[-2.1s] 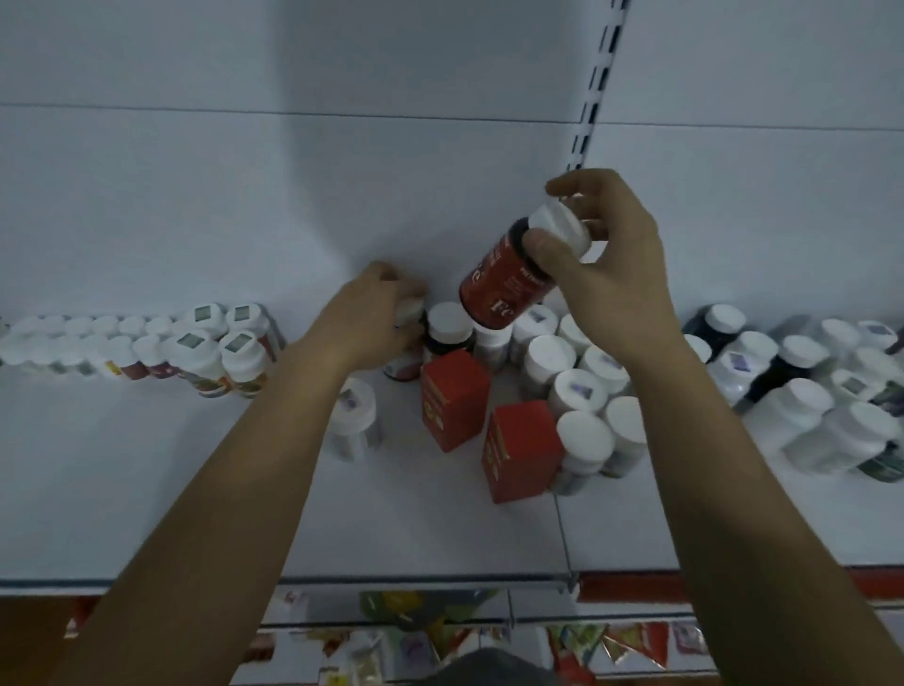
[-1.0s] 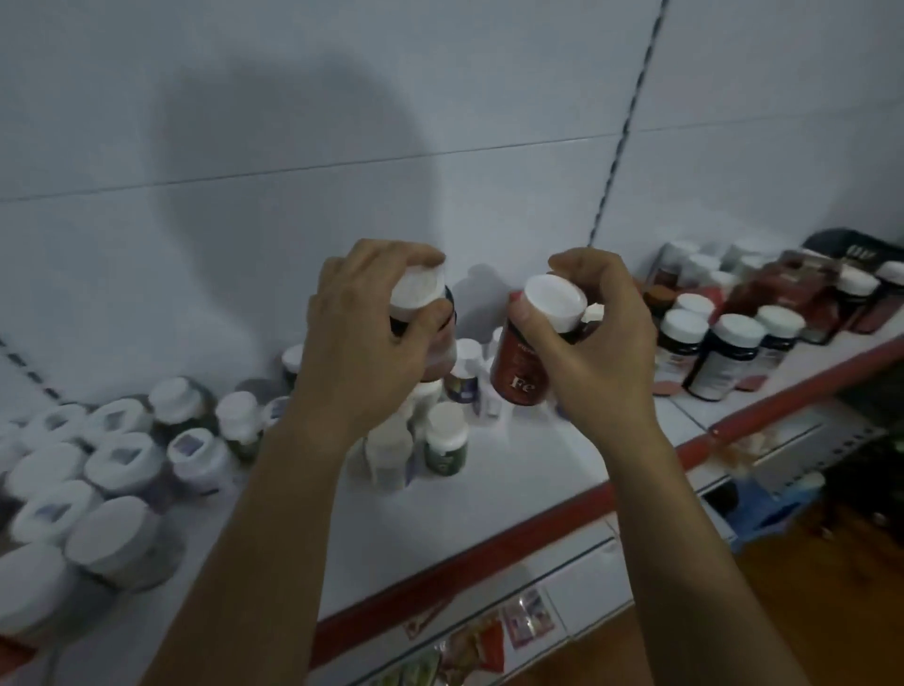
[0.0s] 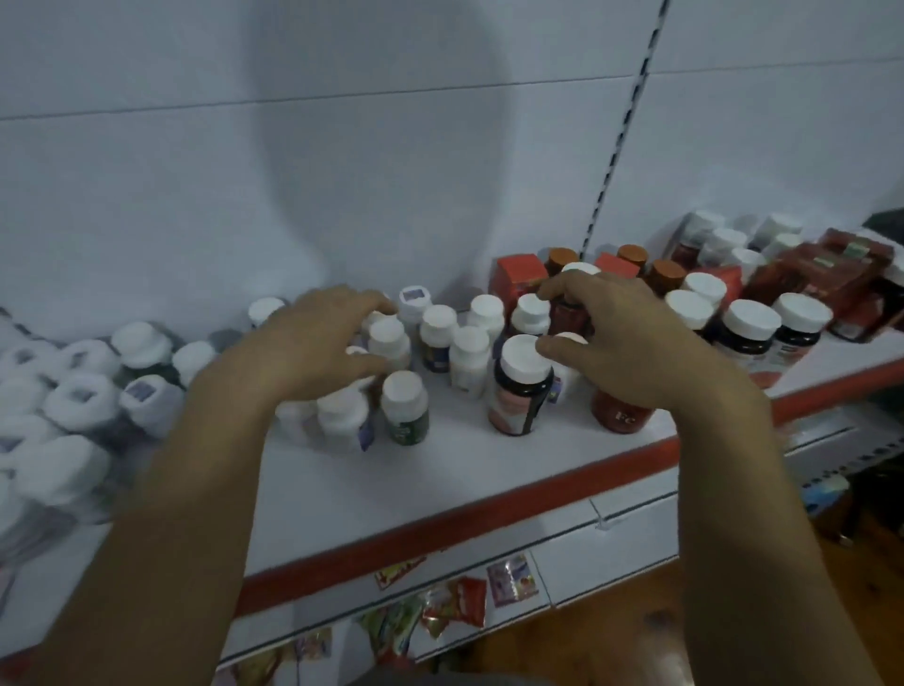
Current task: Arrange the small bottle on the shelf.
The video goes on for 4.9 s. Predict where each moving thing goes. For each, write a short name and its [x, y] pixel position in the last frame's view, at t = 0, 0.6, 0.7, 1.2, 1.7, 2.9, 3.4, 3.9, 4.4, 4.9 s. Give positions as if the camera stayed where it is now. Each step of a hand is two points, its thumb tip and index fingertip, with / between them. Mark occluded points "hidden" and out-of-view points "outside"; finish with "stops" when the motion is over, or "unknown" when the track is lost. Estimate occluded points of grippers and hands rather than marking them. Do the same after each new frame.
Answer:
red carton: outside outside outside outside outside [491, 272] [482, 282] [475, 278] stops
red carton: outside outside outside outside [190, 314] [620, 200] [596, 208] [572, 237] hidden hidden
left hand: [387, 360]/[395, 307] outside outside outside outside [495, 270]/[493, 252] [491, 278]/[498, 268] [445, 272]/[446, 269] outside/[1, 290] outside
right hand: [538, 340]/[541, 297] [96, 392]/[82, 356] [4, 410]/outside outside [119, 329]/[131, 247] [622, 189]/[647, 171] [595, 197]/[626, 185] [562, 228]/[597, 230] [242, 255]/[267, 232] outside

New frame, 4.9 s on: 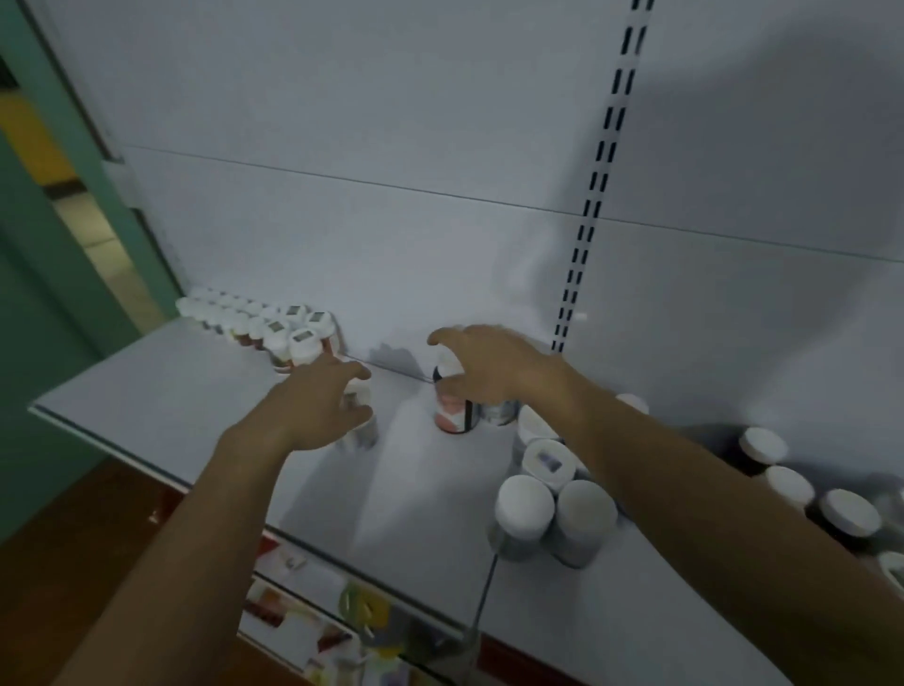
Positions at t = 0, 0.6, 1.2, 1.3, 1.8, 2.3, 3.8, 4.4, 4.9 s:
dark bottle with pink and white label: [453, 396] [681, 338] outside outside outside outside hidden hidden hidden
white bottle with barcode cap: [359, 413] [534, 367] outside outside outside outside hidden hidden hidden
small white bottle with blue label: outside outside outside outside outside hidden [383, 433] [324, 407] [305, 383]
small white bottle with blue label: outside outside outside outside outside outside [504, 378] [397, 396] [336, 348]
left hand: [370, 411]/[369, 375] [560, 384]/[567, 337] outside outside outside outside [384, 429]/[387, 393] [307, 405]/[316, 374] [306, 399]/[283, 350]
right hand: [440, 384]/[435, 341] [702, 319]/[711, 286] outside outside outside outside [518, 360]/[502, 337] [407, 390]/[387, 375] [346, 347]/[329, 328]

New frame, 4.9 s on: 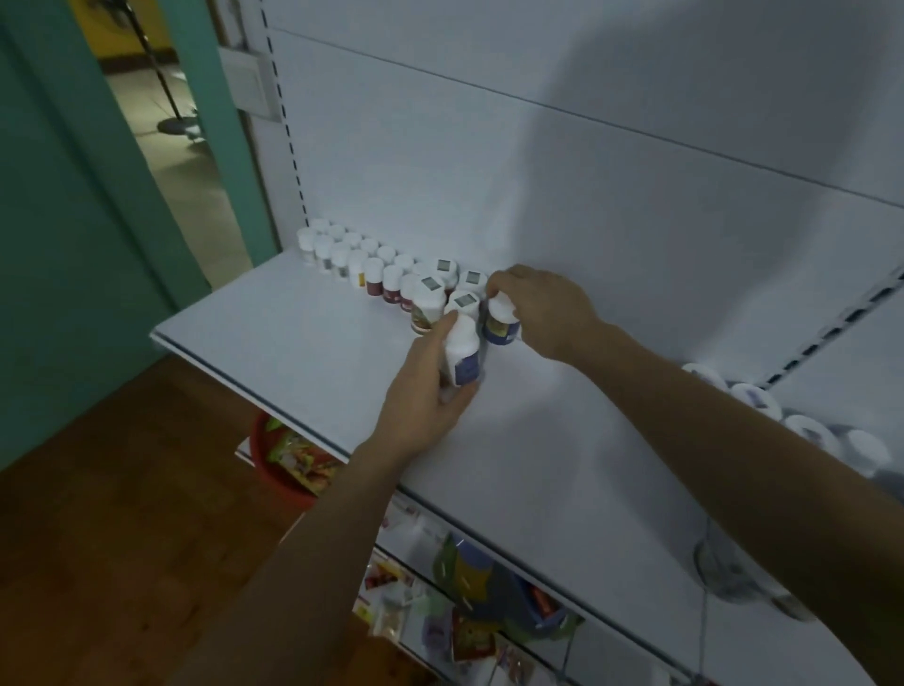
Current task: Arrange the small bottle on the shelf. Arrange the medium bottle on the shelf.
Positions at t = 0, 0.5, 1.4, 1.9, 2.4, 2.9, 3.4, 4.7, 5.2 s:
small white bottle with blue label: [462, 354] [472, 353] [487, 337] [492, 340] [488, 334] stops
small white bottle with blue label: [501, 320] [501, 311] [500, 296] stops
small white bottle with green label: hidden hidden hidden hidden hidden hidden hidden [880, 485] [644, 340]
small white bottle with green label: hidden hidden hidden hidden hidden hidden hidden outside [766, 374]
left hand: [477, 376]/[453, 315] [465, 378]/[451, 314] [448, 384]/[442, 344] [458, 383]/[446, 355] [462, 385]/[448, 358] [446, 383]/[448, 362] [524, 438]/[529, 409] [878, 473]/[903, 463] [650, 327]/[665, 299]
right hand: [517, 320]/[497, 295] [475, 335]/[467, 315] [487, 342]/[498, 305] [486, 343]/[512, 309] [470, 342]/[510, 306] [466, 350]/[507, 308] [679, 405]/[700, 384] outside [810, 372]/[795, 322]

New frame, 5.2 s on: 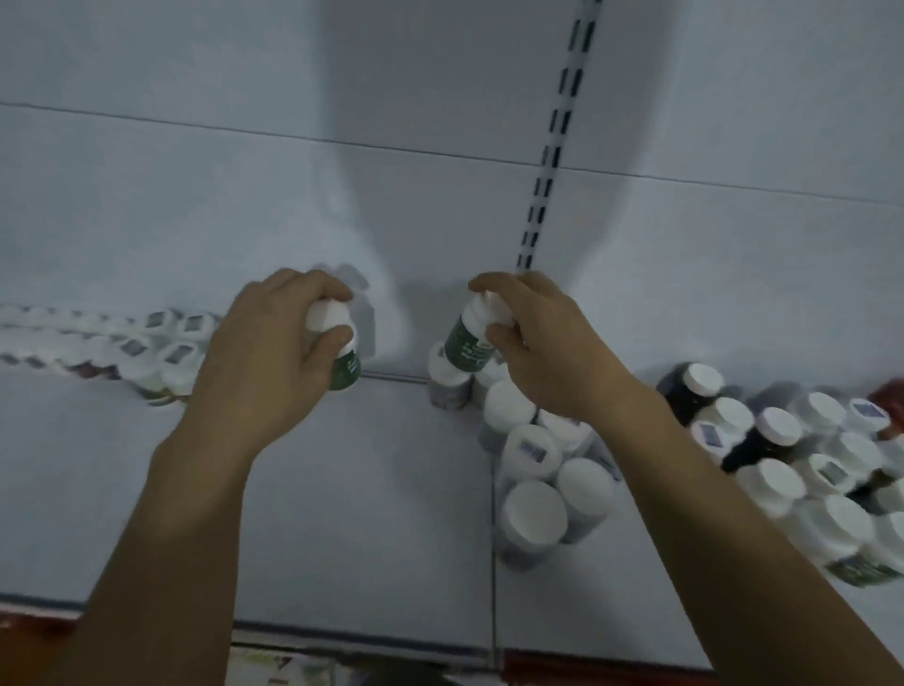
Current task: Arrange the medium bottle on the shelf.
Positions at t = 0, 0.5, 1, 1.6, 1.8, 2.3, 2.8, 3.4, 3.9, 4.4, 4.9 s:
small white bottle with green label: [336, 347] [129, 442] [186, 421] [263, 383] stops
small white bottle with green label: [475, 334] [285, 353] [277, 340] stops
small white bottle with purple cap sticker: [596, 439] [596, 439] [596, 439] [596, 439] [596, 439] [596, 439] [596, 439] [602, 432] [543, 359] [277, 416] [215, 449]
small white bottle with purple cap sticker: [700, 466] [700, 466] [700, 466] [700, 466] [700, 466] [700, 466] [700, 466] [722, 452] [660, 416] [402, 354] [305, 363]
left hand: [339, 331]/[345, 298] [146, 428]/[152, 393] [204, 415]/[204, 385] [201, 452]/[209, 438] [200, 451]/[208, 438] [284, 476]/[286, 447] [569, 398]/[563, 361] [631, 444]/[638, 413] [576, 347]/[562, 334] [284, 391]/[277, 387] [206, 434]/[215, 410]
right hand: [498, 324]/[474, 280] [296, 343]/[277, 320] [235, 452]/[229, 385] [245, 412]/[290, 348] [257, 417]/[286, 349] [453, 383]/[427, 350] [786, 416]/[728, 378] [712, 447]/[689, 399] [644, 426]/[624, 390] [413, 337]/[407, 334] [327, 359]/[301, 344]

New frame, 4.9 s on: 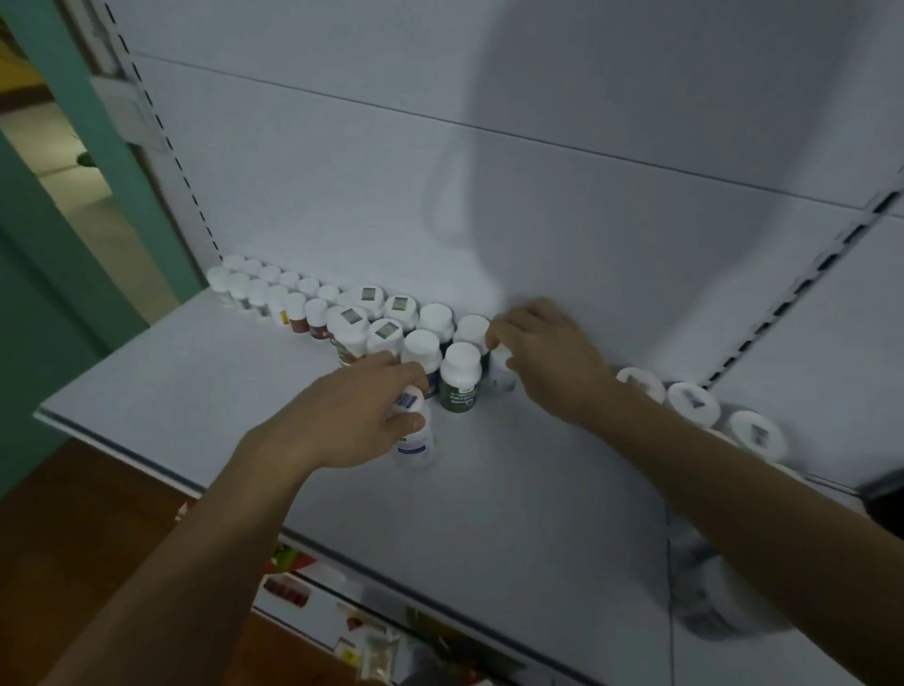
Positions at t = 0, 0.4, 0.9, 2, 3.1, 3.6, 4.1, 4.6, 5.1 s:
small white bottle with purple cap sticker: [411, 426] [482, 417] [503, 390] hidden hidden hidden hidden [501, 383] [501, 383]
small white bottle with purple cap sticker: [501, 365] [510, 346] stops
small white bottle with green label: outside outside outside outside outside outside [641, 394] [431, 422] [484, 421]
small white bottle with orange label: hidden hidden hidden hidden outside outside [896, 399] [547, 374] [549, 362]
left hand: [421, 412]/[429, 391] [484, 424]/[502, 387] [449, 442]/[451, 434] [658, 454]/[648, 421] outside outside [641, 392]/[661, 342] [440, 424]/[456, 386] [492, 423]/[507, 385]
right hand: [521, 365]/[500, 346] [513, 441]/[519, 396] [504, 426]/[533, 419] [823, 437]/[810, 390] outside outside outside [550, 358]/[567, 355] [558, 390]/[565, 326]

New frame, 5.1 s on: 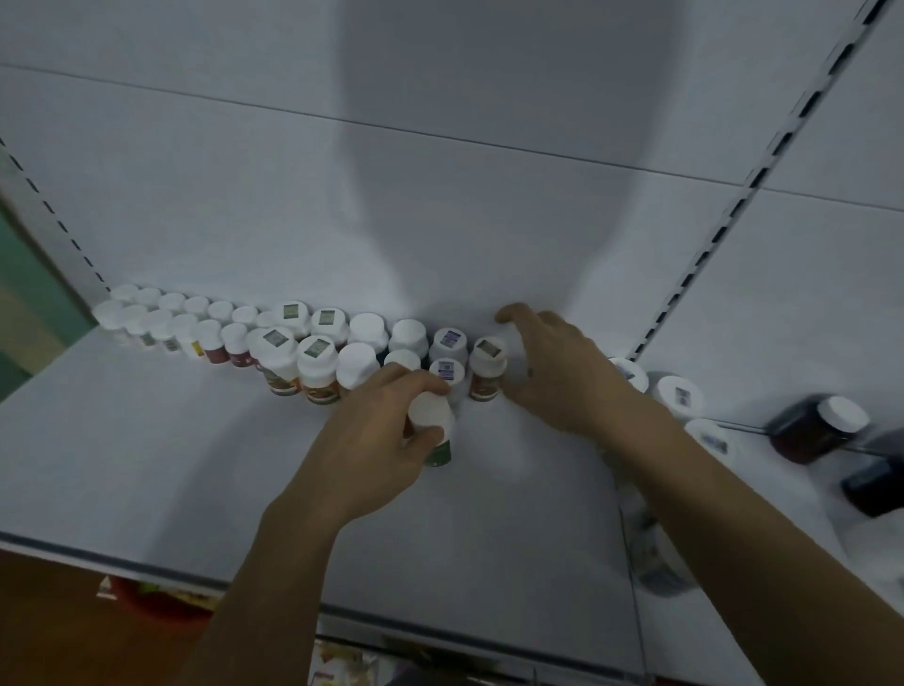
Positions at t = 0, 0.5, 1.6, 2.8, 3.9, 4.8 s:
small white bottle with green label: [432, 429] [493, 398] stops
small white bottle with green label: hidden hidden hidden outside [782, 429] [471, 478]
small white bottle with blue and red label: hidden hidden hidden outside outside [525, 382]
left hand: [440, 428]/[451, 387] [461, 435]/[466, 443] [424, 464]/[428, 446] outside [796, 404]/[812, 386] [476, 458]/[475, 428]
right hand: [501, 384]/[499, 320] [482, 422]/[511, 371] [568, 389]/[572, 339] outside outside [534, 369]/[515, 340]

